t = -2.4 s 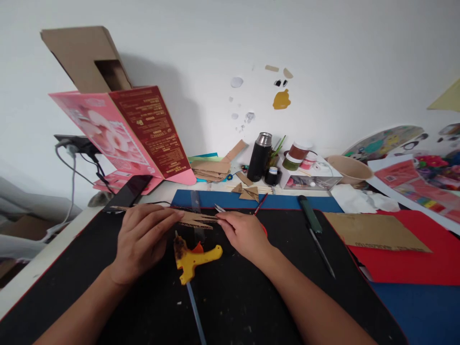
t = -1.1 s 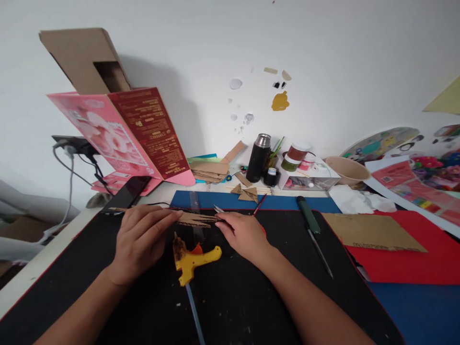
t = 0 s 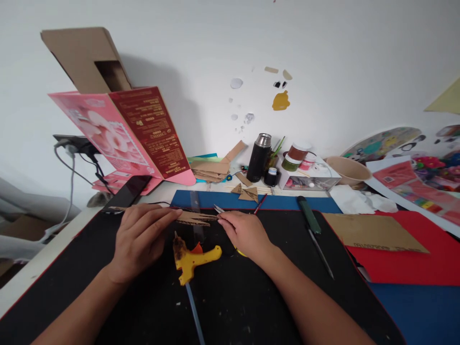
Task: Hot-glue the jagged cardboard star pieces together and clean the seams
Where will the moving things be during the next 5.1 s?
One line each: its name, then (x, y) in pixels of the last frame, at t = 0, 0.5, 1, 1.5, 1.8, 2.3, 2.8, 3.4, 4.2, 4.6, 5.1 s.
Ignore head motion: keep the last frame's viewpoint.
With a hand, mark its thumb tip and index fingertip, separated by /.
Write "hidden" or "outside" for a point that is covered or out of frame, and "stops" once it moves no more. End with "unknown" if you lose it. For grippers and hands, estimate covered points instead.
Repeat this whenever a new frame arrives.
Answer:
jagged cardboard star: (170, 213) (170, 213) (171, 213) (175, 215) (177, 217) (174, 220) (162, 208) (167, 209) (157, 207) stops
yellow hot glue gun: (189, 260) (189, 260) (189, 260) (189, 260) (189, 260) (189, 260) (189, 260) (187, 260) (199, 228) (221, 204) (239, 197)
left hand: (168, 221)/(182, 212) (169, 221)/(183, 211) (168, 221)/(182, 213) (173, 224)/(186, 215) (175, 223)/(188, 212) (180, 220)/(183, 217) (157, 210)/(165, 206) (164, 212)/(171, 208) (155, 208)/(161, 204) stops
right hand: (220, 220)/(215, 217) (221, 220)/(215, 216) (219, 222)/(214, 213) (218, 223)/(214, 216) (218, 223)/(214, 219) (219, 222)/(215, 219) (207, 236)/(208, 225) (193, 277)/(192, 249) (202, 232)/(202, 234) (225, 205)/(225, 215) (245, 195)/(229, 206)

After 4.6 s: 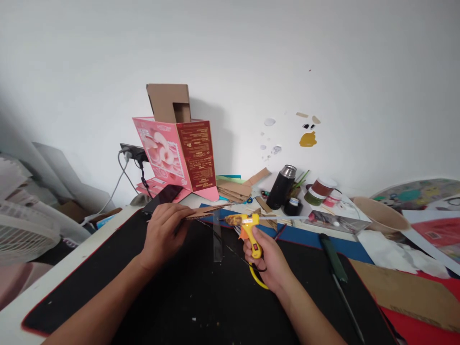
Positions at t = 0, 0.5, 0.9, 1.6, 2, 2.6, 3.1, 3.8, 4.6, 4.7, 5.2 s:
yellow hot glue gun: (247, 225) (266, 221) (260, 226) (263, 227) (260, 230) stops
right hand: (251, 226)/(247, 236) (272, 220)/(254, 228) (264, 224)/(247, 234) (259, 224)/(249, 242) (253, 229)/(246, 248) stops

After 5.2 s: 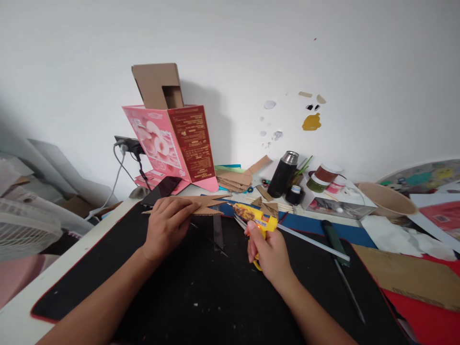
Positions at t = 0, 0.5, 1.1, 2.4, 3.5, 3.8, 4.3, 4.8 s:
jagged cardboard star: (190, 204) (187, 204) (187, 203) (188, 203) (187, 204) (187, 202) (181, 197) (183, 223)
left hand: (191, 209)/(199, 205) (190, 211)/(202, 205) (191, 212)/(202, 206) (190, 212)/(203, 205) (190, 212)/(202, 206) (190, 212)/(201, 205) (176, 200)/(179, 190) (191, 201)/(197, 196)
right hand: (249, 219)/(245, 239) (248, 219)/(247, 243) (249, 219)/(248, 244) (247, 219)/(249, 245) (247, 220)/(251, 246) (248, 219)/(253, 247) (251, 218)/(244, 234) (257, 216)/(248, 231)

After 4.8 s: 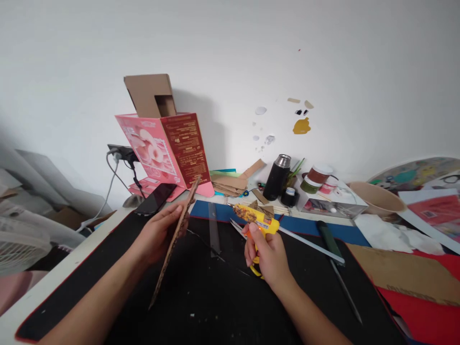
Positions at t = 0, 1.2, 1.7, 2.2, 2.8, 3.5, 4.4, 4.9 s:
jagged cardboard star: (178, 230) (195, 243) (196, 242) stops
left hand: (186, 208)/(192, 202) (202, 219)/(207, 215) (203, 218)/(208, 214) (203, 219)/(207, 213) (203, 219)/(207, 213) (202, 219)/(207, 212) (201, 217)/(206, 210) (202, 217)/(205, 209)
right hand: (251, 221)/(243, 236) (248, 225)/(243, 246) stops

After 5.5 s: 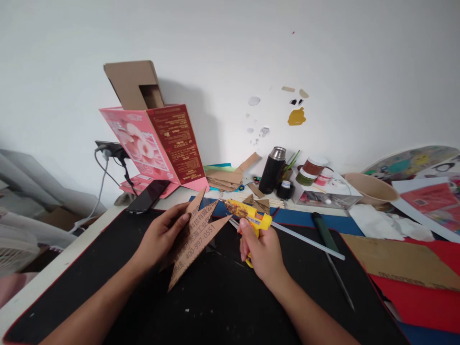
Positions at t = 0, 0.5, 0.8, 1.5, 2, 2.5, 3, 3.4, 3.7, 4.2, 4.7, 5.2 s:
jagged cardboard star: (192, 236) (192, 235) (191, 235) (191, 235) (191, 236) (191, 236) (191, 235) (167, 210) (161, 209) (174, 207) stops
yellow hot glue gun: (252, 217) (251, 216) (252, 216) (252, 216) (252, 217) (252, 217) (249, 217) (250, 215) (241, 222) (221, 240) (212, 243) (191, 264)
left hand: (193, 213)/(195, 204) (193, 213)/(195, 204) (191, 213)/(195, 203) (191, 214)/(194, 204) (191, 214)/(194, 203) (190, 214)/(193, 203) (189, 213)/(192, 204) (157, 202)/(153, 189) (164, 212)/(166, 207) (173, 214)/(178, 211) stops
right hand: (241, 217)/(237, 239) (241, 217)/(238, 239) (241, 217)/(238, 239) (240, 218)/(239, 239) (240, 218)/(239, 239) (240, 218)/(240, 240) (238, 219)/(237, 242) (238, 216)/(235, 234) (231, 225)/(234, 241) (219, 246)/(224, 243) (212, 249)/(215, 244) (198, 276)/(198, 256)

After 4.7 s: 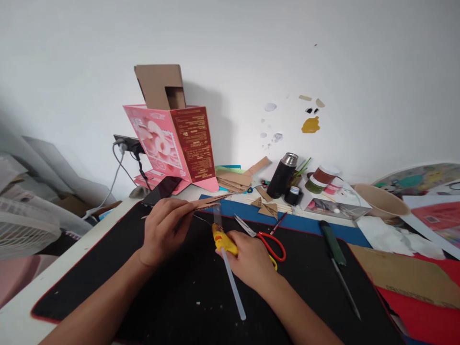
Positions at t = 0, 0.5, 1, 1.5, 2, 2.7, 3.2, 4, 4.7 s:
jagged cardboard star: (192, 205) (191, 204) (195, 210) (202, 215) (203, 217) (202, 217) (201, 217) (183, 197) (194, 203)
yellow hot glue gun: (223, 241) (202, 259) stops
left hand: (191, 211)/(198, 206) (190, 209)/(197, 205) (196, 215)/(203, 212) (203, 226)/(215, 223) (207, 229)/(218, 225) (205, 228)/(217, 224) (203, 227)/(216, 223) (191, 212)/(201, 209) (201, 225)/(212, 224)
right hand: (222, 247)/(225, 242) (207, 271)/(208, 253) (245, 224)/(244, 224) (244, 225)/(243, 218) (245, 227)/(242, 226) (245, 227)/(243, 228) (247, 226)/(243, 228) (249, 219)/(253, 241) (246, 221)/(234, 235)

